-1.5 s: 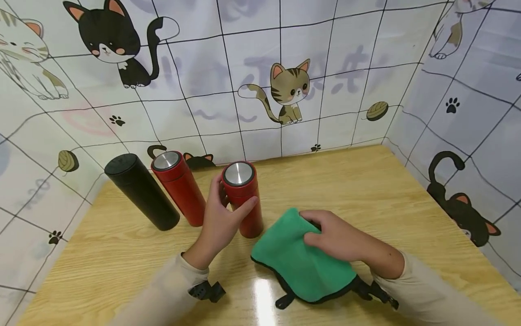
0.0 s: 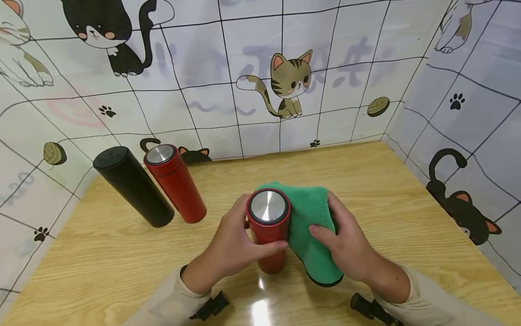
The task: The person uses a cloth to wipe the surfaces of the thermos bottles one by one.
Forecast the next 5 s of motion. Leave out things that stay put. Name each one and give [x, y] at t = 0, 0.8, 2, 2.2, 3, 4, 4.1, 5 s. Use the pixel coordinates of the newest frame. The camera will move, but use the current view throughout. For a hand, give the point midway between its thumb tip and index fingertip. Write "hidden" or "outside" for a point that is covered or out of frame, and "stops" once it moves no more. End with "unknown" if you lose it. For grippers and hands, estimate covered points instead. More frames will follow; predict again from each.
right hand: [309, 210] [296, 212] [297, 212] [293, 215] [297, 215] stops

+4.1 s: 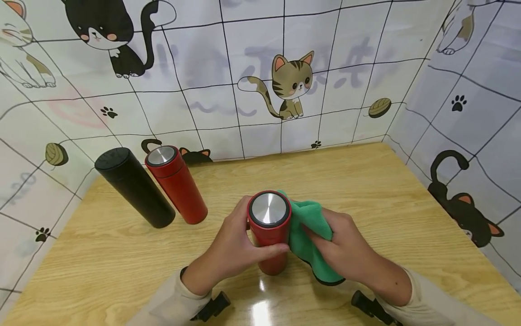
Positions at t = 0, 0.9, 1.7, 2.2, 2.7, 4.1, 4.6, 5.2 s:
left hand: [283, 222] [283, 223] [283, 223] [283, 223] [282, 224] [266, 223] [264, 223] [261, 224]

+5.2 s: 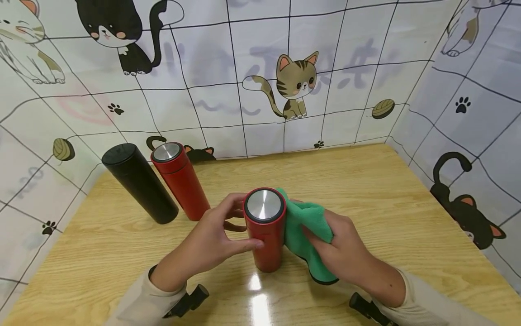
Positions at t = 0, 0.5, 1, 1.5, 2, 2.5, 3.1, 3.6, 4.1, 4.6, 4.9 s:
left hand: [264, 220] [268, 220] [272, 222] [268, 222] [268, 220] [272, 223] [273, 224] [272, 223] [275, 226] [268, 227] [269, 227]

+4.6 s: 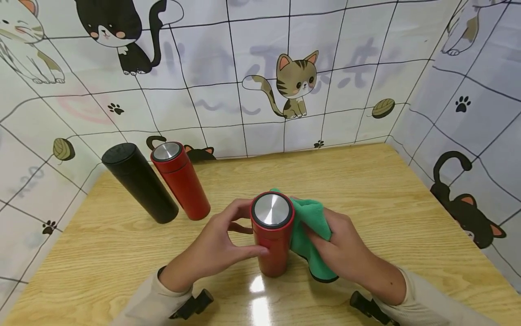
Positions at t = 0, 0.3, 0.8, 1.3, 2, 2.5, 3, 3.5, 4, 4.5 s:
left hand: [268, 227] [268, 227] [273, 227] [278, 230] [274, 226] [283, 233] [289, 227] [285, 230] stops
right hand: [299, 213] [300, 213] [296, 220] [298, 213] [300, 213] [298, 218] [297, 226] [300, 214] [300, 216] [295, 223]

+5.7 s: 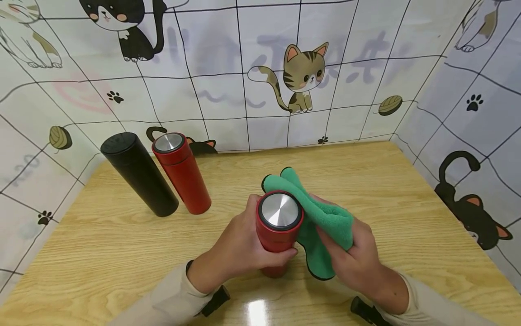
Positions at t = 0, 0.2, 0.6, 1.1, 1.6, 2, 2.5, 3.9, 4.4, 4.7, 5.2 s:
red thermos bottle: [278, 234] [277, 234] [277, 234] [278, 231] [280, 227] [281, 227] [281, 229] [256, 229] [252, 230] stops
green cloth with black trim: [317, 221] [316, 220] [316, 222] [315, 219] [316, 216] [315, 214] [314, 217] [308, 219] [295, 217] [296, 217] [297, 221]
left hand: [288, 226] [288, 225] [288, 225] [289, 223] [285, 220] [287, 220] [290, 220] [277, 223] stops
right hand: [317, 211] [320, 217] [320, 218] [318, 211] [319, 208] [316, 206] [314, 207] [310, 213] [302, 229] stops

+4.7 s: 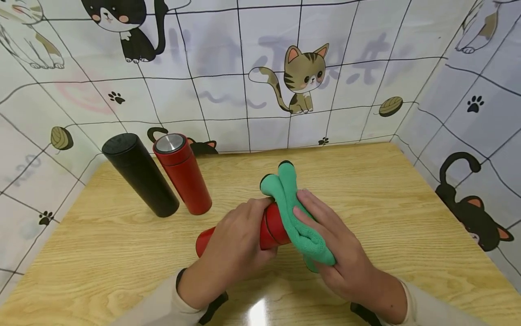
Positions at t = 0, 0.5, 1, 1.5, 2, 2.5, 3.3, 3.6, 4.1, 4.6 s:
red thermos bottle: [252, 231] [251, 232] [249, 231] [248, 231] [248, 230] [252, 228] [270, 230] [268, 230] [237, 220] [234, 234]
green cloth with black trim: [296, 217] [298, 221] [297, 222] [297, 222] [297, 223] [302, 218] [313, 229] [309, 233] [297, 235] [297, 248]
left hand: [274, 222] [275, 222] [274, 223] [272, 222] [273, 223] [275, 223] [281, 227] [281, 226] [257, 210] [241, 215]
right hand: [303, 230] [303, 231] [301, 231] [304, 233] [306, 232] [305, 226] [307, 221] [296, 225] [299, 211] [293, 219]

